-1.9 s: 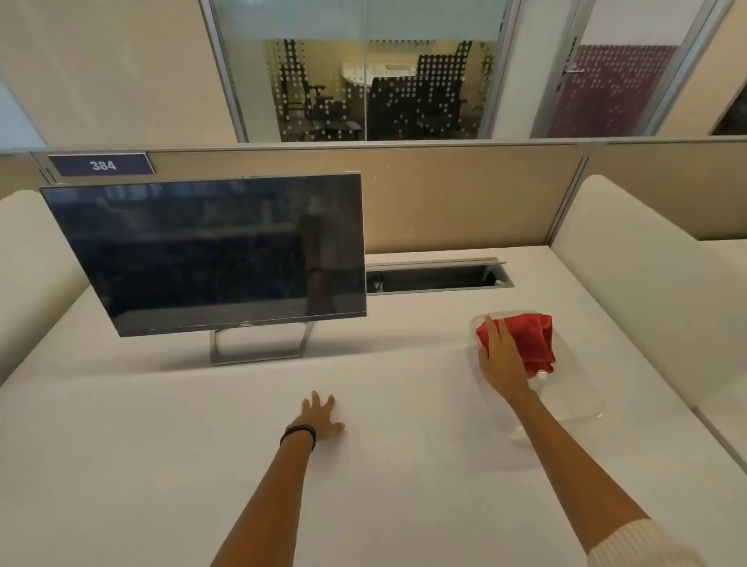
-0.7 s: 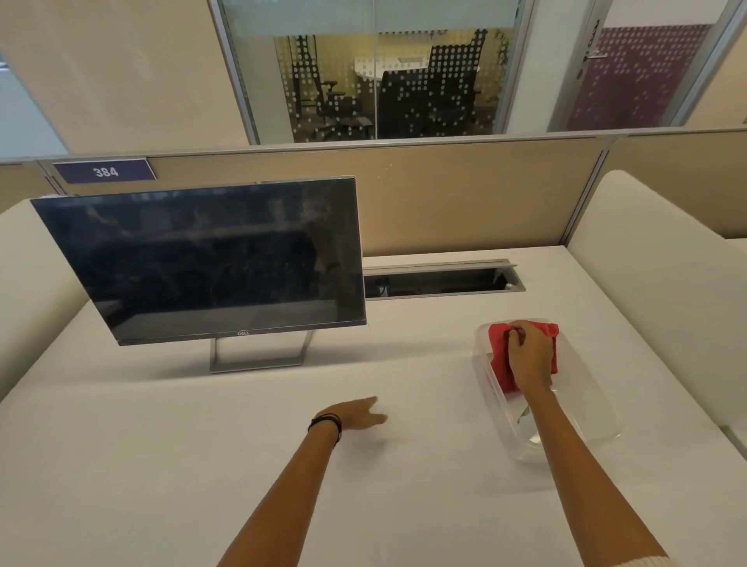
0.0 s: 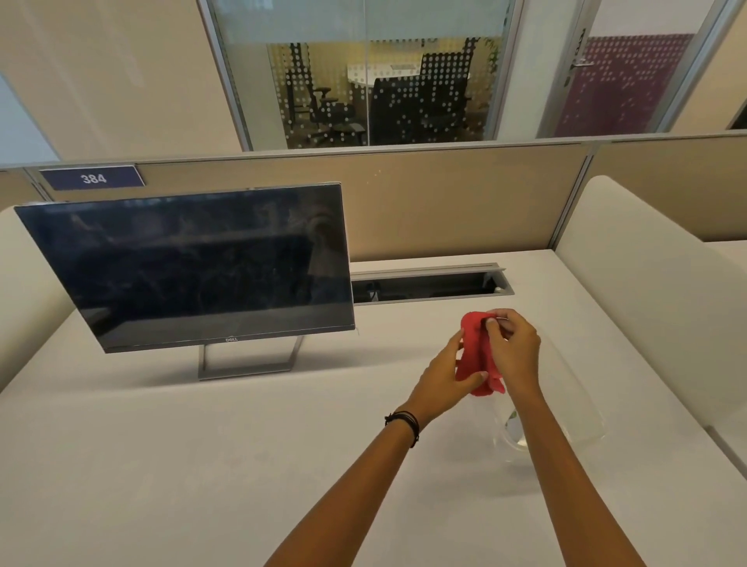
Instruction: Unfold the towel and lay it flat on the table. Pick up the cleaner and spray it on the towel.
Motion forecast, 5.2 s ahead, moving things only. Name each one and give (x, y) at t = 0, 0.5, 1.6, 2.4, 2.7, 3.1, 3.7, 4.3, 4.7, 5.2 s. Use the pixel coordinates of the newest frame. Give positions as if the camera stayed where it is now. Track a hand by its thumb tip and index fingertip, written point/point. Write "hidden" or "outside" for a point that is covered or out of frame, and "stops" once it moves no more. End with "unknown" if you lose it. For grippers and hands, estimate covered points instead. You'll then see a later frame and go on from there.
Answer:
red towel: (476, 351) (438, 336) (401, 434) (404, 444) (395, 451) stops
small white spray bottle: (514, 423) (514, 423) (514, 423) (514, 423) (514, 423) (519, 423) (527, 422) (535, 425) (486, 477) (427, 516)
small clear bottle cap: hidden (536, 396) (536, 396) (536, 396) (536, 396) (535, 397) (534, 399) (554, 390) (481, 405) (407, 414)
left hand: (491, 370)/(470, 329) (430, 335)/(426, 314) (353, 394)/(371, 396) (357, 387)/(365, 382) (343, 401)/(344, 392) (331, 453)/(318, 419) (333, 475)/(313, 433) (335, 462)/(326, 433) (417, 415)/(421, 396) (407, 410)/(410, 398)
right hand: (490, 315)/(495, 312) (426, 332)/(435, 305) (430, 388)/(418, 381) (438, 394)/(434, 372) (450, 379)/(435, 358) (518, 396)/(518, 366) (522, 410)/(539, 399) (527, 402)/(549, 385) (471, 401)/(474, 376) (412, 432)/(408, 407)

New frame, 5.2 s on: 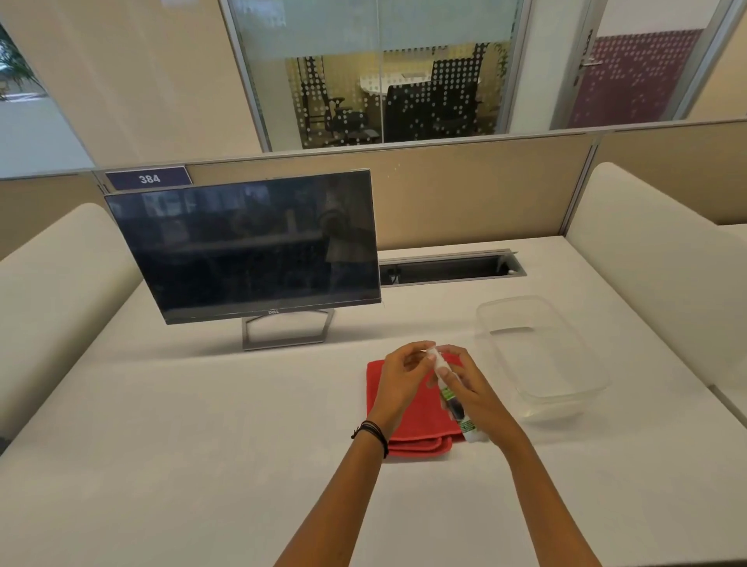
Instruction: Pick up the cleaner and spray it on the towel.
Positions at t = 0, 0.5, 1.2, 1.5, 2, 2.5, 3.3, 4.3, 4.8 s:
small white spray bottle: (454, 397) (448, 414) (465, 423) (461, 423) (462, 407) (461, 402) (464, 413) (425, 405) (427, 389)
small clear bottle cap: (433, 352) (386, 349) (325, 418) (329, 424) hidden hidden hidden (388, 373) (401, 354)
left hand: (432, 352)/(434, 344) (388, 345)/(387, 338) (335, 415)/(333, 417) (329, 422)/(324, 419) (331, 427)/(322, 418) (331, 419)/(321, 414) (332, 420)/(320, 416) (390, 370)/(394, 374) (399, 352)/(405, 355)
right hand: (437, 366)/(433, 349) (427, 377)/(417, 364) (456, 391)/(451, 398) (447, 396)/(452, 384) (452, 400)/(460, 382) (448, 392)/(456, 376) (452, 391)/(461, 385) (408, 400)/(411, 386) (412, 387)/(416, 374)

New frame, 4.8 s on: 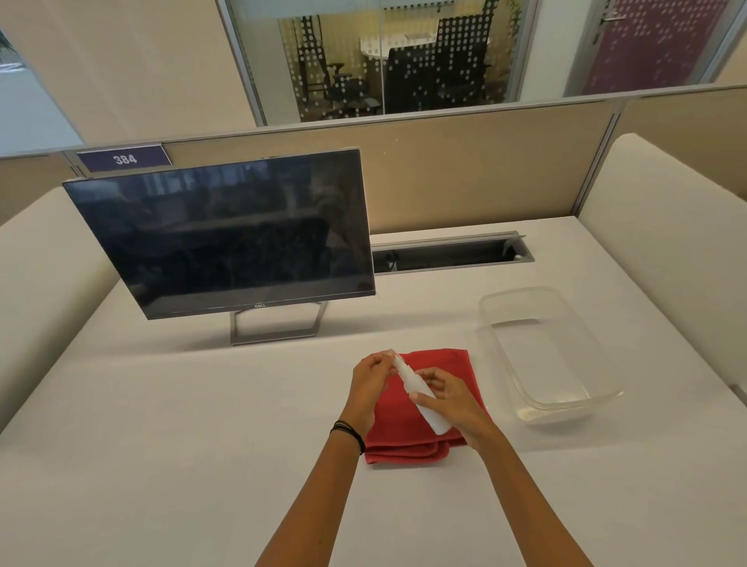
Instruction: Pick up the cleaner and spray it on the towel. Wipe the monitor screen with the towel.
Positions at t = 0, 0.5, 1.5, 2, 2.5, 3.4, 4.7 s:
red towel: (412, 412) (412, 412) (421, 411) (398, 420) (393, 422) (389, 426) (258, 347)
small white spray bottle: (423, 396) (428, 364) (451, 321) stops
small clear bottle cap: (394, 357) (413, 323) (454, 303) stops
left hand: (393, 354)/(400, 356) (409, 321)/(421, 322) (373, 368)/(374, 361) (342, 406)/(343, 395) (355, 386)/(343, 378) (343, 405)/(351, 384) (200, 282)/(202, 279)
right hand: (406, 394)/(411, 378) (414, 357)/(424, 346) (437, 324)/(451, 306) (454, 362)/(443, 350) (431, 422)/(444, 412) (432, 424)/(432, 404) (294, 329)/(310, 301)

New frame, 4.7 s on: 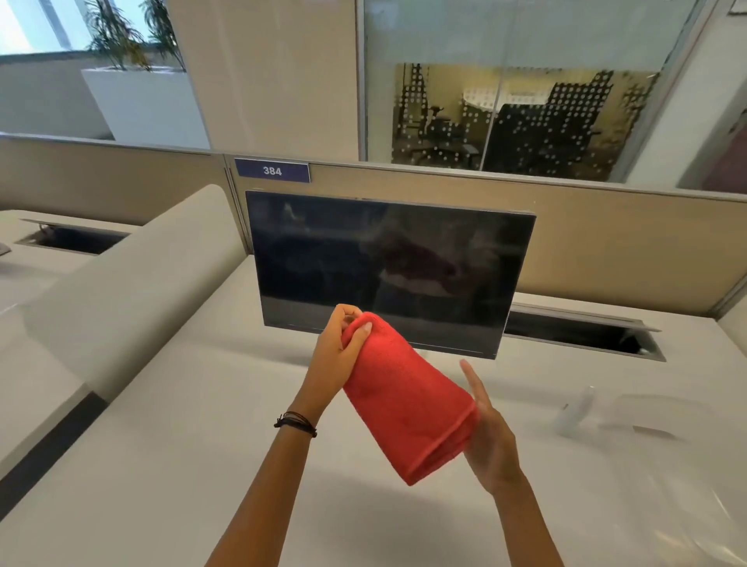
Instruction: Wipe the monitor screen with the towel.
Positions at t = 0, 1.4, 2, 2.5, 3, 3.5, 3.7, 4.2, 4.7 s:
red towel: (405, 400) (334, 328) (312, 165) (282, 205) (285, 228) (287, 230) (290, 237) (323, 220) (318, 235)
left hand: (365, 319)/(366, 316) (297, 327)/(295, 307) (244, 187)/(261, 190) (216, 163)/(250, 178) (222, 168)/(261, 184) (234, 176)/(263, 190) (237, 178)/(263, 190) (240, 178)/(263, 191) (243, 180)/(262, 193)
right hand: (456, 396)/(459, 362) (333, 320)/(362, 326) (294, 187)/(311, 168) (269, 227)/(254, 193) (270, 253)/(254, 225) (267, 258)/(249, 224) (274, 265)/(257, 234) (301, 239)/(305, 202) (302, 259)/(299, 226)

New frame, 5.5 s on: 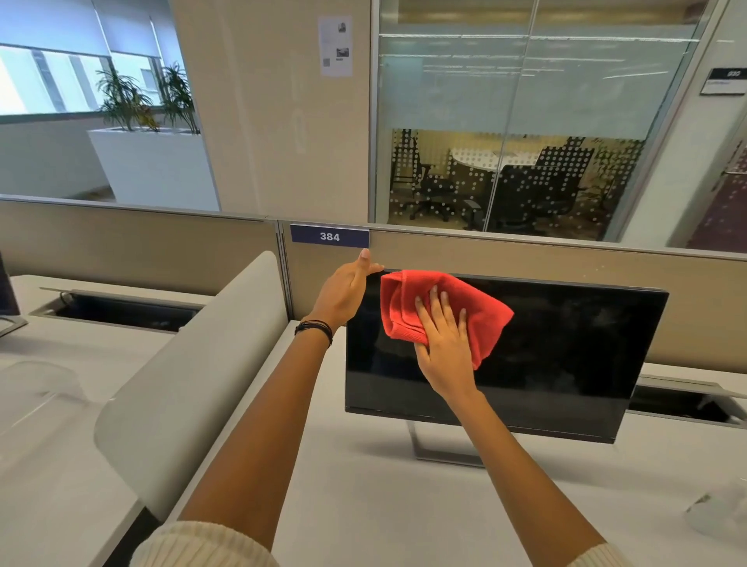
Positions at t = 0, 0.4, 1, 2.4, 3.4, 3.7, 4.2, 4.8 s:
red towel: (442, 313) (399, 322) (395, 330) (465, 323) (497, 328) (522, 309) (509, 329) (526, 312)
left hand: (365, 255)/(385, 269) (359, 253)/(385, 270) (357, 253)/(386, 271) (403, 264)/(418, 269) (414, 282)/(416, 265) stops
right hand: (415, 331)/(419, 295) (372, 348)/(368, 315) (376, 356)/(368, 324) (439, 347)/(443, 311) (470, 351)/(478, 316) (508, 330)/(516, 295) (483, 345)/(500, 315) (505, 330)/(515, 296)

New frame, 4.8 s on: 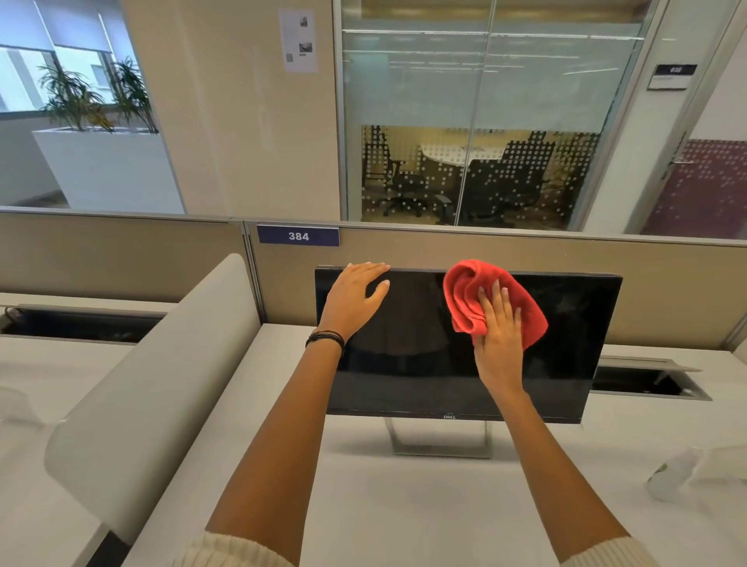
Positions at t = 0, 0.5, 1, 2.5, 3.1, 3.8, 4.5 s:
red towel: (493, 303) (522, 289) (524, 312) (565, 327) (562, 309) (599, 292) (616, 325)
right hand: (474, 321)/(482, 288) (506, 295)/(537, 276) (500, 331)/(514, 294) (547, 337)/(577, 313) (539, 331)/(556, 294) (576, 305)/(592, 270) (601, 323)/(612, 306)

